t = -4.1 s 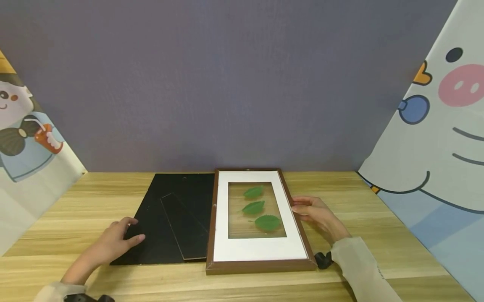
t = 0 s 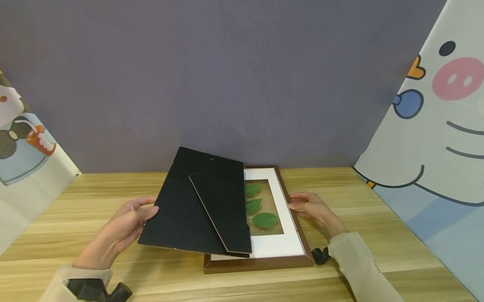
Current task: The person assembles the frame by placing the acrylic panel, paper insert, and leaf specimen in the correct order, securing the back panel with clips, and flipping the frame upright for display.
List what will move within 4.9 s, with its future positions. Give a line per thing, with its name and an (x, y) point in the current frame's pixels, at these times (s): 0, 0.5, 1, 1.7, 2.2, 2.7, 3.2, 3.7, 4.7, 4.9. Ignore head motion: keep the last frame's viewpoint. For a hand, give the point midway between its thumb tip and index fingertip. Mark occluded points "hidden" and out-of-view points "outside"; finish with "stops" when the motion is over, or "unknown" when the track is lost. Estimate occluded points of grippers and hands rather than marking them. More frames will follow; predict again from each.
black frame back panel with stand: (203, 203) (213, 203) (224, 203) (240, 204) (247, 204) (251, 204) (253, 206) stops
left hand: (156, 204) (171, 205) (185, 206) (203, 206) (212, 208) (218, 209) (219, 211) (217, 214) stops

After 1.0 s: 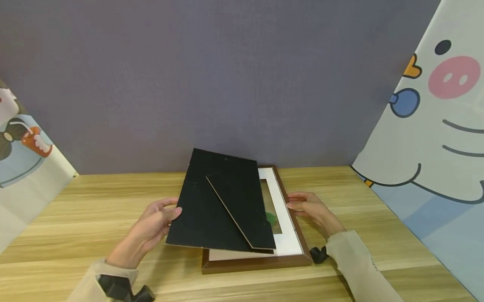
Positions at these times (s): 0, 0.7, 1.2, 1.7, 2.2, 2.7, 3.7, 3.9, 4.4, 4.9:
black frame back panel with stand: (222, 203) (237, 204) (245, 204) (249, 204) (251, 206) (250, 207) stops
left hand: (182, 206) (201, 207) (210, 208) (216, 210) (217, 212) (215, 215) stops

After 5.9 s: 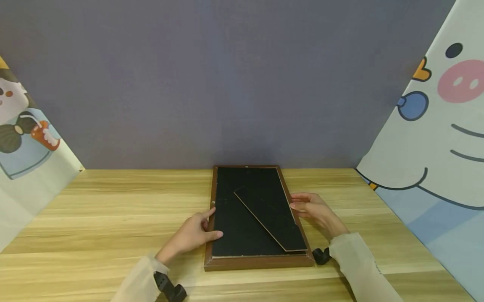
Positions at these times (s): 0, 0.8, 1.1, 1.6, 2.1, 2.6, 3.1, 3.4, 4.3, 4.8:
left hand: (220, 222) (215, 227) (219, 224) (219, 225) (221, 224) (221, 222) (225, 222) (223, 223) (210, 224) (211, 224)

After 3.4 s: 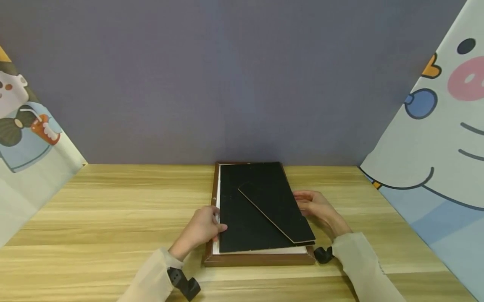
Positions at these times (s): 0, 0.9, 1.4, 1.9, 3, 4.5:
left hand: (225, 220) (212, 222) (213, 222) (214, 221) (218, 221) (220, 222)
right hand: (296, 200) (293, 199) (291, 198) (290, 199) (289, 195) (282, 184)

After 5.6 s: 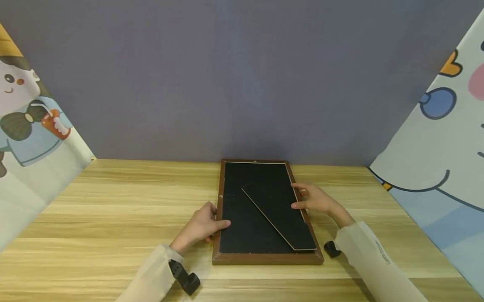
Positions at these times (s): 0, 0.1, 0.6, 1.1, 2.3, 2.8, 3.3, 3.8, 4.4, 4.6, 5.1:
right hand: (294, 196) (294, 198) (301, 210) (306, 218) (308, 226) stops

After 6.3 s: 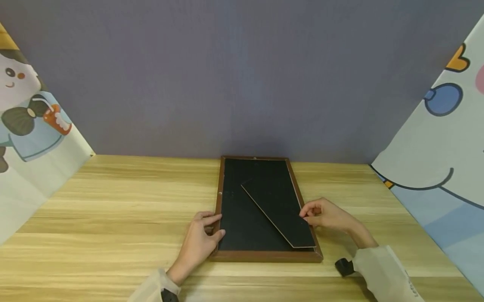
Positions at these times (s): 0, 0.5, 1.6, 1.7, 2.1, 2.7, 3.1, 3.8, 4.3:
left hand: (224, 226) (222, 224) (227, 223) (224, 220) (221, 207) (222, 184) (224, 178) stops

